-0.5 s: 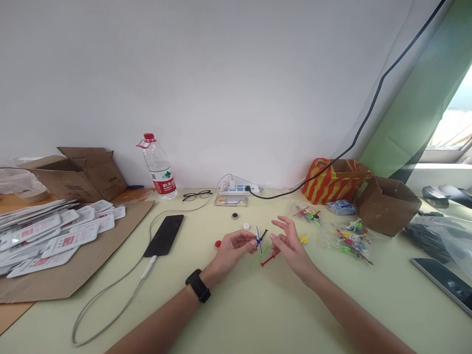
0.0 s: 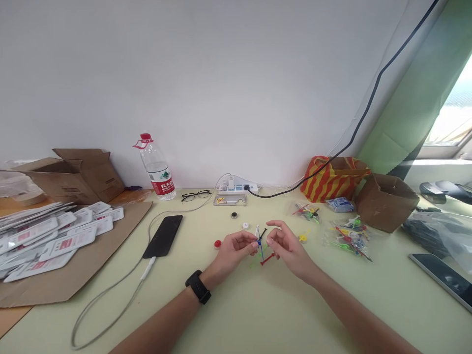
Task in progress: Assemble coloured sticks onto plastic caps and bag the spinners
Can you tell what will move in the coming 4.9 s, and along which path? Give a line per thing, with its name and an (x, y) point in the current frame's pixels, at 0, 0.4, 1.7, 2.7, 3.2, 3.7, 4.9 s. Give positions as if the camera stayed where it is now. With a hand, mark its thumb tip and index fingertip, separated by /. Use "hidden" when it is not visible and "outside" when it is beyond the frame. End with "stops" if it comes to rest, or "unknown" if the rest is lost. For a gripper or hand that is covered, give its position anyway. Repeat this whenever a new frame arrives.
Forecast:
blue spinner (stick and cap): (260, 242) (261, 244) (262, 246) (260, 244) (266, 241) (289, 229) (284, 232)
black plastic stick: (262, 235) (262, 235) (262, 235) (262, 235) (262, 235) (262, 235) (261, 255)
left hand: (260, 245)/(259, 243) (263, 249)/(262, 246) (261, 249)/(262, 245) (259, 246)/(260, 245) (262, 250)/(260, 238) (251, 249)/(257, 240) (244, 241)/(251, 232)
right hand: (267, 239)/(267, 228) (263, 247)/(262, 231) (264, 246)/(263, 234) (267, 243)/(265, 231) (268, 241)/(265, 227) (297, 230)/(292, 231) (267, 251)/(257, 254)

